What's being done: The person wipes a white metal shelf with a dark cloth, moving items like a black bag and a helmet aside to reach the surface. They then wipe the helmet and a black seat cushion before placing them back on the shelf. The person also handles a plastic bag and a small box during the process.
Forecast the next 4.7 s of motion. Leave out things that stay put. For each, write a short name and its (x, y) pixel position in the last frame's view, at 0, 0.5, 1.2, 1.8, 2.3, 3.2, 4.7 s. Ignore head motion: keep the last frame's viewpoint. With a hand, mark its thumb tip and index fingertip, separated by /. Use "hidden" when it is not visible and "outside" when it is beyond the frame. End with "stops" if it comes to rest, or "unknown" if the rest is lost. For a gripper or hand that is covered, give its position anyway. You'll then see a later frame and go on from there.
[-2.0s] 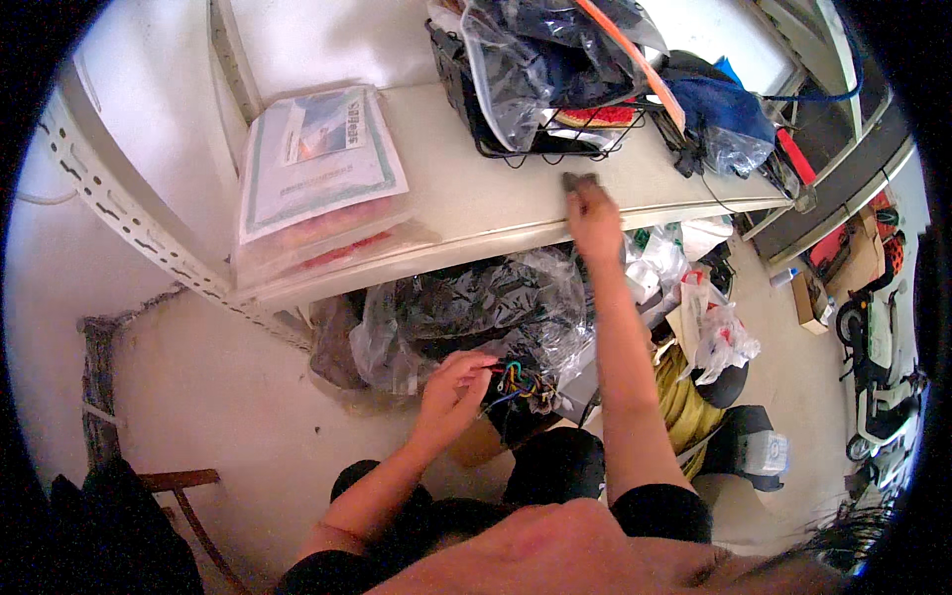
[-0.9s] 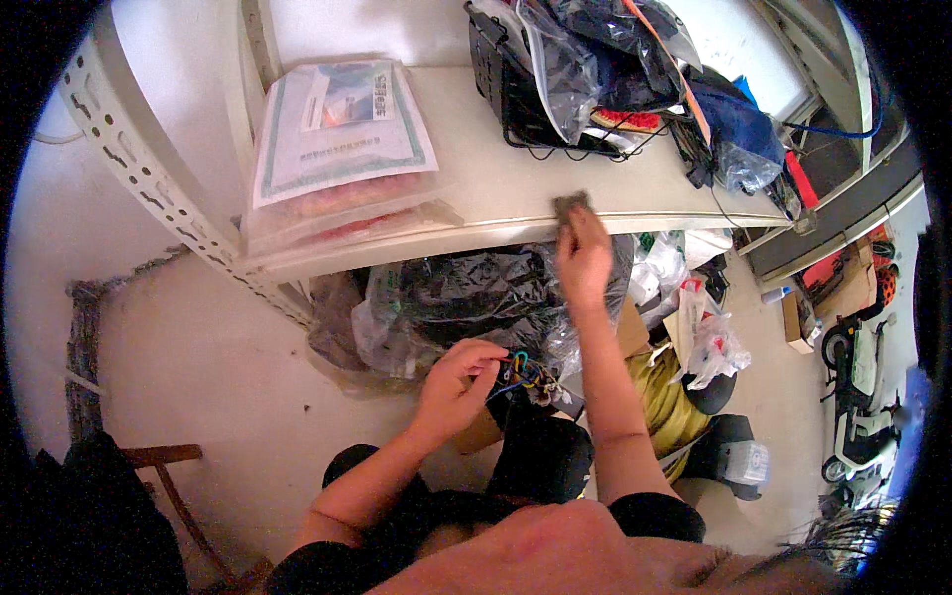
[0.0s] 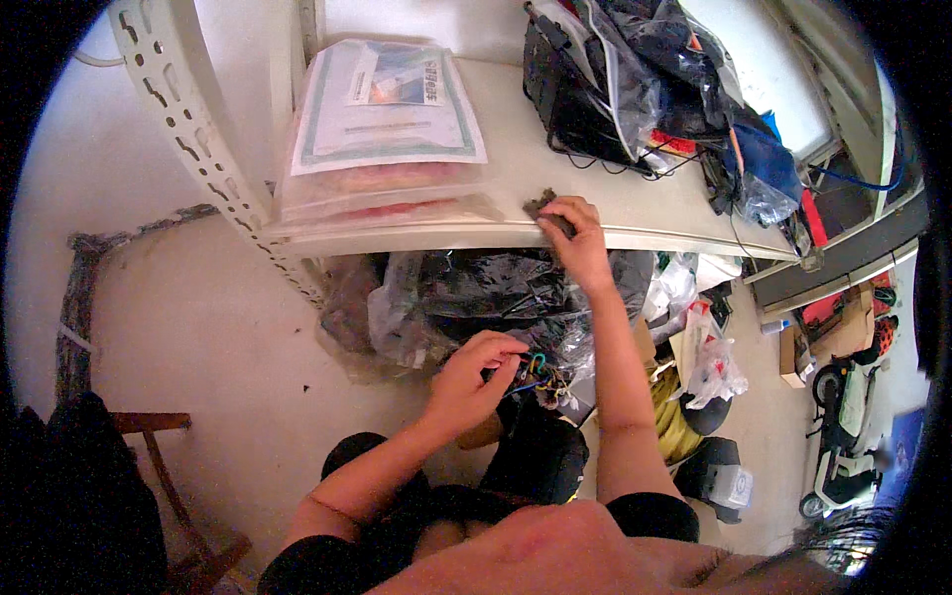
small dark wiping cloth: (544, 211) (564, 214) (487, 215) (690, 203) (685, 191) (694, 213) (733, 228)
left hand: (515, 360)/(522, 348) (523, 362)/(531, 351) (534, 381)/(541, 368) (457, 330)/(463, 319) (535, 244)/(555, 224) (525, 219)/(538, 203) (527, 219)/(536, 204)
right hand: (547, 223)/(549, 210) (563, 227)/(564, 218) (488, 226)/(486, 211) (687, 208)/(687, 202) (684, 199)/(686, 192) (698, 225)/(698, 218) (734, 233)/(734, 225)

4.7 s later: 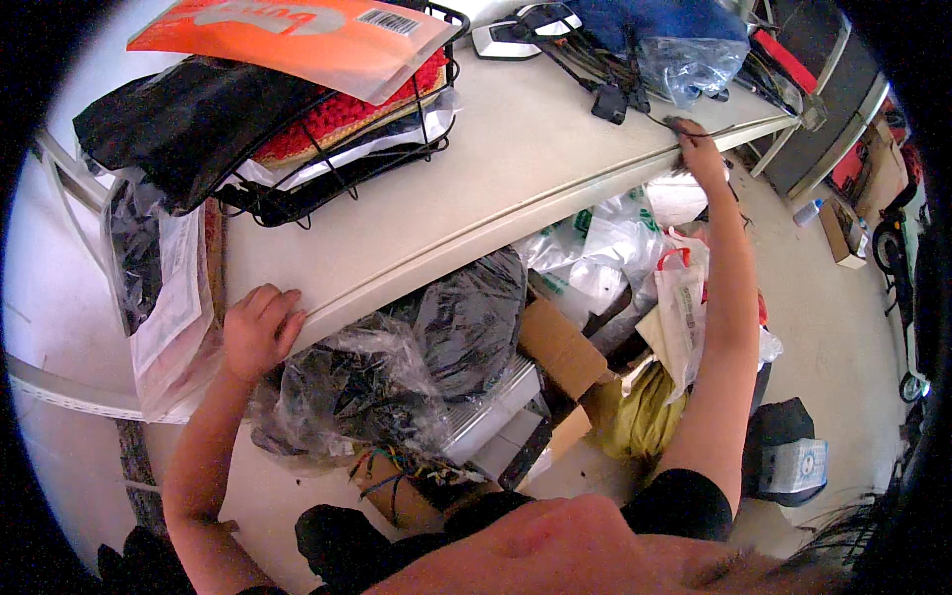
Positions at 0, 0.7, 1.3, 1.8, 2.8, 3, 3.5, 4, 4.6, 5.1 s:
small dark wiping cloth: (678, 126) (633, 130) (602, 127) (460, 195) (107, 320) (122, 337) (130, 351) (241, 563) (172, 588) hidden
left hand: (299, 316)/(294, 298) (303, 309)/(297, 297) (299, 308)/(292, 301) (298, 314)/(292, 304) (298, 463)/(311, 446) (279, 489)/(285, 476) (380, 534)/(393, 525) outside outside outside
right hand: (681, 133)/(678, 121) (628, 132)/(628, 128) (605, 132)/(606, 127) (466, 216)/(466, 198) (77, 302)/(86, 292) (81, 308)/(92, 288) (84, 303)/(110, 304) (203, 535)/(228, 533) (134, 565)/(149, 519) unknown

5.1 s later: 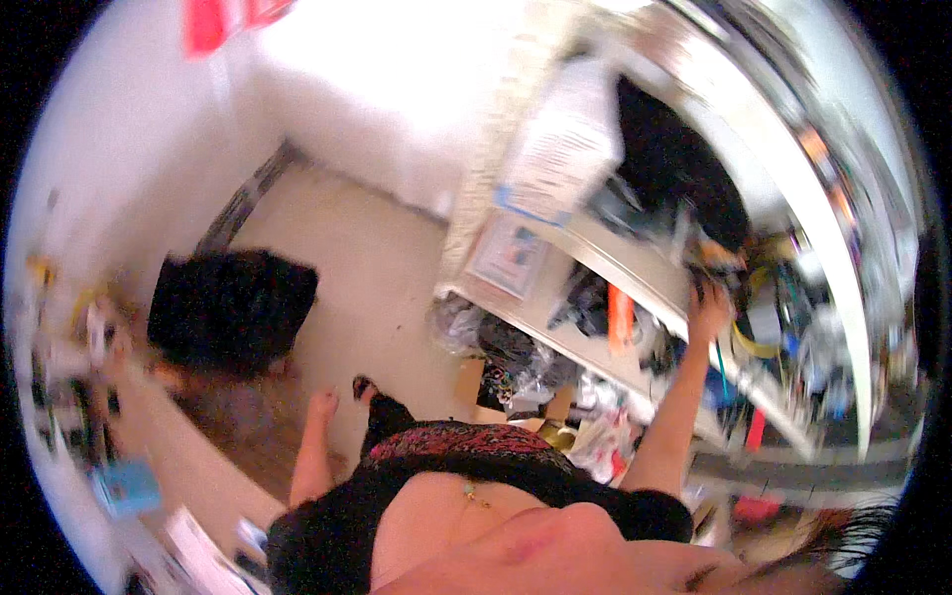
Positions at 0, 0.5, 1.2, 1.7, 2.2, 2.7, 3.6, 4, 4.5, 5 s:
large black fabric bag: (231, 312) (231, 312) (231, 312) (240, 319) (237, 317) (250, 342) (268, 359) (269, 373) (297, 358) (383, 369)
left hand: (338, 394)/(334, 394) (302, 390)/(295, 382) (198, 345)/(190, 347) (166, 325)/(153, 320) (175, 304)/(162, 301) (166, 321)/(169, 330) unknown
right hand: (697, 288)/(708, 277) (589, 329)/(594, 327) (371, 267)/(370, 256) (266, 306)/(261, 275) (267, 283)/(272, 266) (313, 277)/(309, 290) (315, 301)/(310, 311) (322, 315)/(317, 324) (377, 319)/(373, 324) (484, 406)/(480, 405)

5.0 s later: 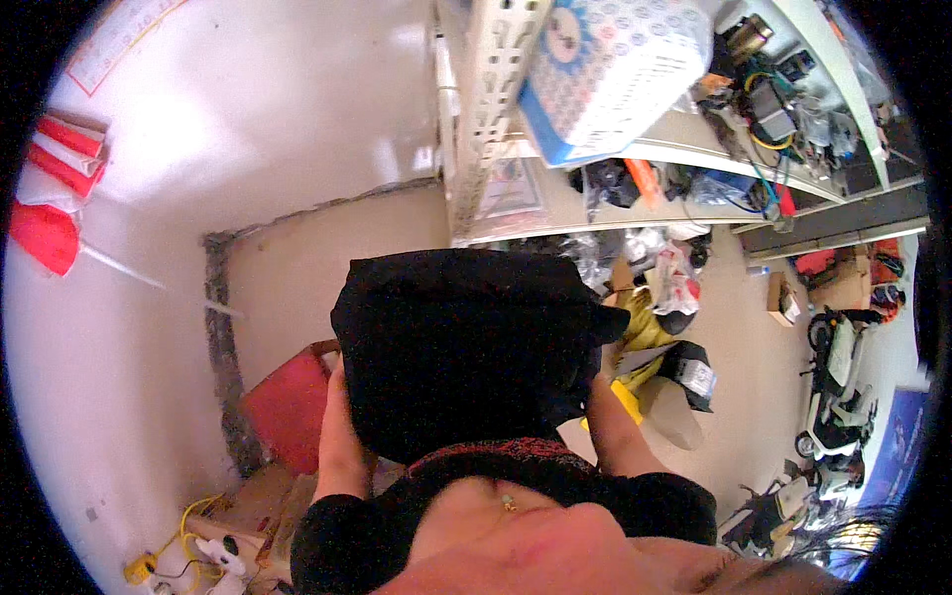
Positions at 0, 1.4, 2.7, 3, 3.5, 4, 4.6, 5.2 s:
large black fabric bag: (464, 354) (571, 260) (541, 192) (562, 159) (543, 172) (544, 173) (538, 205) (555, 205)
right hand: (582, 331)/(574, 330) (590, 132)/(592, 117) (563, 123)/(557, 104) (580, 99)/(575, 78) (551, 79)/(546, 62) (515, 82)/(510, 65) (679, 311)/(672, 298) (712, 230)/(712, 215)

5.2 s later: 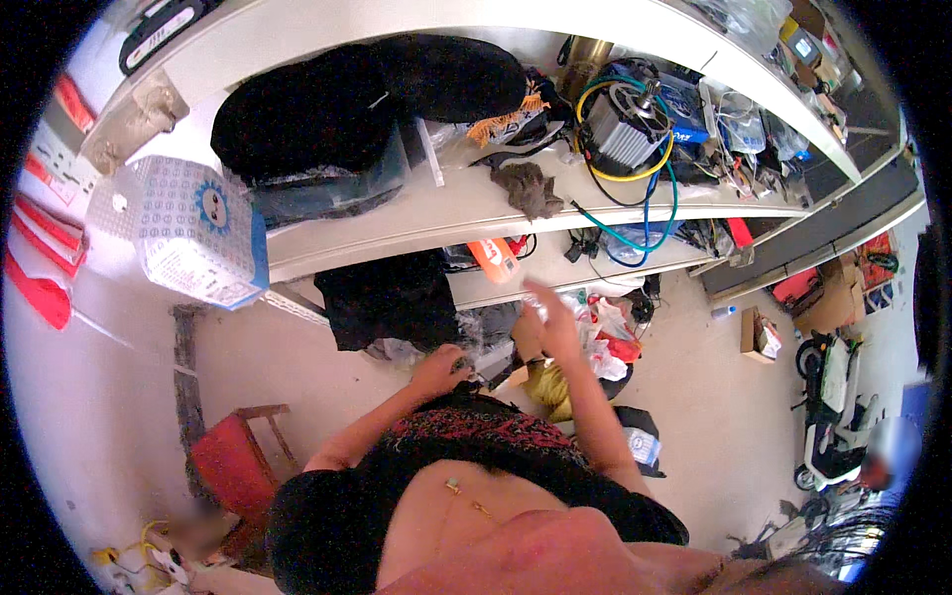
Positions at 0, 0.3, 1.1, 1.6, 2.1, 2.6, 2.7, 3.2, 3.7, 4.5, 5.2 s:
small dark wiping cloth: (527, 189) (475, 184) (552, 231) (565, 515) (560, 467) (590, 530) (589, 526) (579, 514) hidden hidden hidden
white and black scooter mirror: hidden hidden hidden hidden hidden (585, 198) (585, 198) (585, 198) (585, 198) (564, 200) (569, 205)
left hand: (466, 370)/(462, 354) (435, 373)/(437, 359) (437, 370)/(437, 356) (457, 414)/(457, 402) (453, 400)/(454, 388) (521, 443)/(521, 432) (539, 449)/(539, 439) (564, 383)/(556, 379) (554, 248)/(539, 242) (531, 220)/(526, 225) (531, 217)/(528, 224)
right hand: (527, 305)/(529, 285) (466, 205)/(472, 190) (553, 259)/(555, 238) (568, 497)/(566, 505) (561, 464)/(561, 464) (594, 517)/(588, 524) (594, 516)/(589, 521) (589, 501)/(580, 508) (584, 467)/(575, 474) (579, 473)/(571, 478) (575, 469)/(566, 473)

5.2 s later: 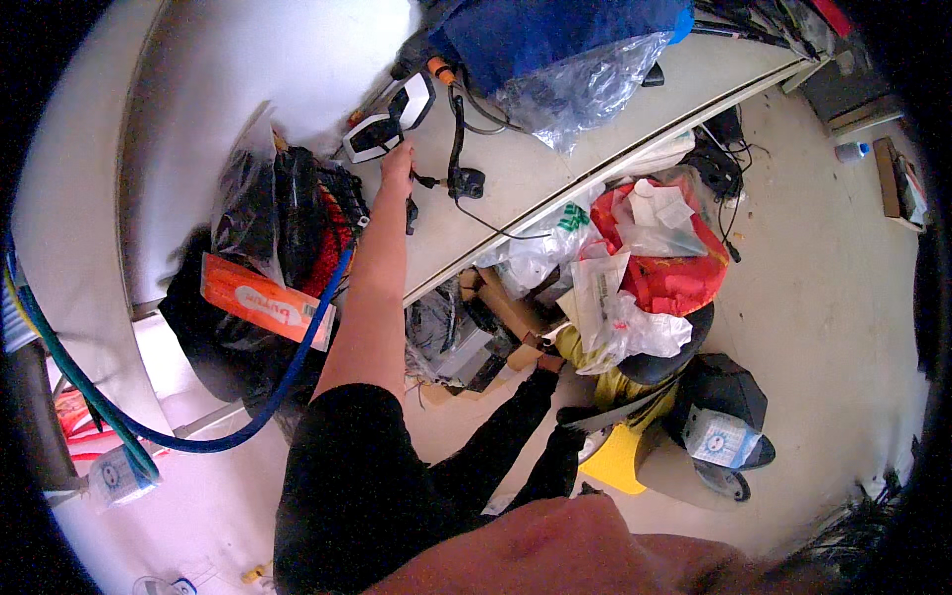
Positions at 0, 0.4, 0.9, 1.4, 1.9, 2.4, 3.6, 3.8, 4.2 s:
small dark wiping cloth: hidden hidden hidden (580, 492) (575, 477) (637, 387) (608, 532) (605, 547) (595, 586)
black seat cushion: (666, 350) (666, 350) (666, 350) (666, 350) (666, 350) (671, 337) (653, 454) (651, 472) (656, 534)
white and black scooter mirror: (412, 100) (388, 102) (413, 104) (422, 115) stops
white plastic bag with red print: (622, 317) (622, 317) (622, 317) (622, 317) (625, 309) (610, 298) (621, 301) stops
left hand: (409, 140)/(413, 151) (391, 140)/(399, 148) (410, 146)/(404, 150) (407, 156)/(391, 152) (640, 351)/(669, 317) (590, 280)/(580, 257) (598, 395)/(614, 415) (589, 398)/(615, 415) (613, 418)/(636, 423)
right hand: (599, 492)/(590, 495) (601, 490)/(592, 492) (604, 488)/(593, 488) (594, 482)/(587, 482) (588, 466)/(590, 460) (655, 360)/(659, 364) (629, 508)/(632, 483) (627, 534)/(620, 499) (610, 582)/(627, 527)

